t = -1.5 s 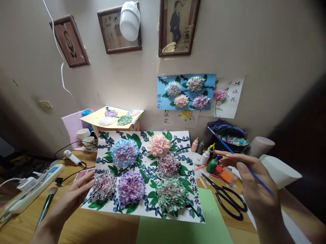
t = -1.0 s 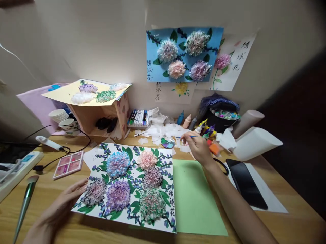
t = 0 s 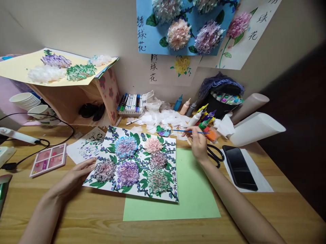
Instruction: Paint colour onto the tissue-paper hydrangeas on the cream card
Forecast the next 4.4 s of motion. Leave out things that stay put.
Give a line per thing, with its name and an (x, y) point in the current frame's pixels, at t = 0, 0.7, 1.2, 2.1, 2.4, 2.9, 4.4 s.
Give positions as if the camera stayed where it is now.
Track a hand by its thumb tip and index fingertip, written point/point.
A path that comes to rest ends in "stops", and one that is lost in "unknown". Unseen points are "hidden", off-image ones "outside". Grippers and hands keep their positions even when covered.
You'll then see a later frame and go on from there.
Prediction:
thin blue paintbrush: (187, 131) (190, 151) (191, 152) (193, 149) (187, 140) (187, 139) (88, 141)
left hand: (99, 164)/(99, 158) (100, 164)/(99, 159) (100, 164)/(99, 159) (101, 164)/(100, 159) (101, 164)/(100, 158) (99, 164)/(100, 159) (96, 170)/(105, 157)
right hand: (192, 129)/(184, 133) (190, 149)/(184, 154) (191, 150)/(185, 153) (195, 148)/(189, 149) (188, 139)/(183, 140) (187, 138)/(181, 140) (83, 142)/(90, 147)

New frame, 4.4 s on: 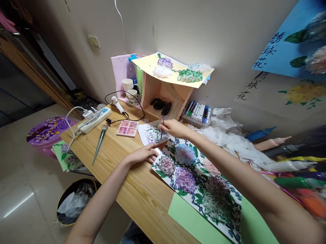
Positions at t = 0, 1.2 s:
thin blue paintbrush: (162, 127) (210, 129)
left hand: (160, 153)/(164, 145) (167, 153)/(167, 153)
right hand: (159, 125)/(162, 132) (206, 128)/(197, 130)

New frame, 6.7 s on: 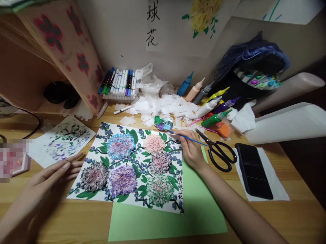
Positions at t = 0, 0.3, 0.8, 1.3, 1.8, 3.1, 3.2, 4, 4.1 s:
thin blue paintbrush: (188, 138) (203, 140) (197, 140) (204, 139) (204, 139) (202, 140) (193, 137) (188, 133) (189, 133)
left hand: (69, 162)/(76, 157) (136, 193)/(145, 179) (195, 167)/(186, 152) (199, 179)/(191, 165) (193, 176)/(190, 162) (191, 174)/(186, 165) stops
right hand: (182, 137)/(174, 133) (197, 139)/(188, 139) (195, 140)/(187, 142) (200, 140)/(192, 142) (199, 138)/(190, 141) (193, 138)/(184, 139) (188, 137)/(179, 136) (186, 133)/(174, 132) (188, 133)/(177, 132)

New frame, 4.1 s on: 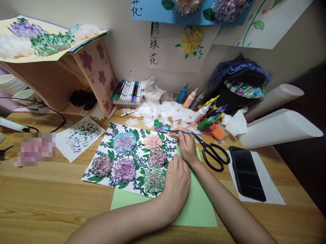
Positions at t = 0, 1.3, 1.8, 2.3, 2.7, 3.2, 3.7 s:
thin blue paintbrush: (182, 132) (190, 138) (190, 138) (190, 138) (191, 147) hidden hidden
left hand: (185, 169)/(181, 163) (184, 170)/(181, 165) (183, 170)/(181, 162) (183, 170)/(181, 160) (180, 178)/(177, 179) (50, 182)/(63, 171) (48, 180)/(63, 170)
right hand: (181, 132)/(172, 132) (186, 138)/(180, 140) (186, 138)/(180, 140) (185, 138)/(180, 141) (179, 145)/(171, 145) (47, 151)/(50, 155) (58, 154)/(58, 154)

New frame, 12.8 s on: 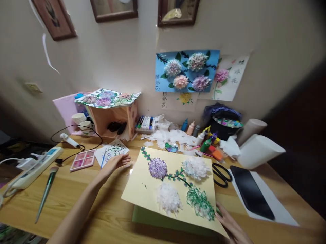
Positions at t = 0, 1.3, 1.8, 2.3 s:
thin blue paintbrush: (103, 157) (103, 157) (103, 157) (124, 153)
cream card with four tissue hydrangeas: (173, 185) (161, 183) (165, 187) (165, 187)
left hand: (127, 153)/(130, 155) (137, 162)/(136, 163) (105, 165)/(102, 164) (121, 161)/(121, 164)
right hand: (216, 209)/(210, 198) (200, 168)/(197, 167) (194, 175)/(193, 172) (188, 177)/(182, 173)

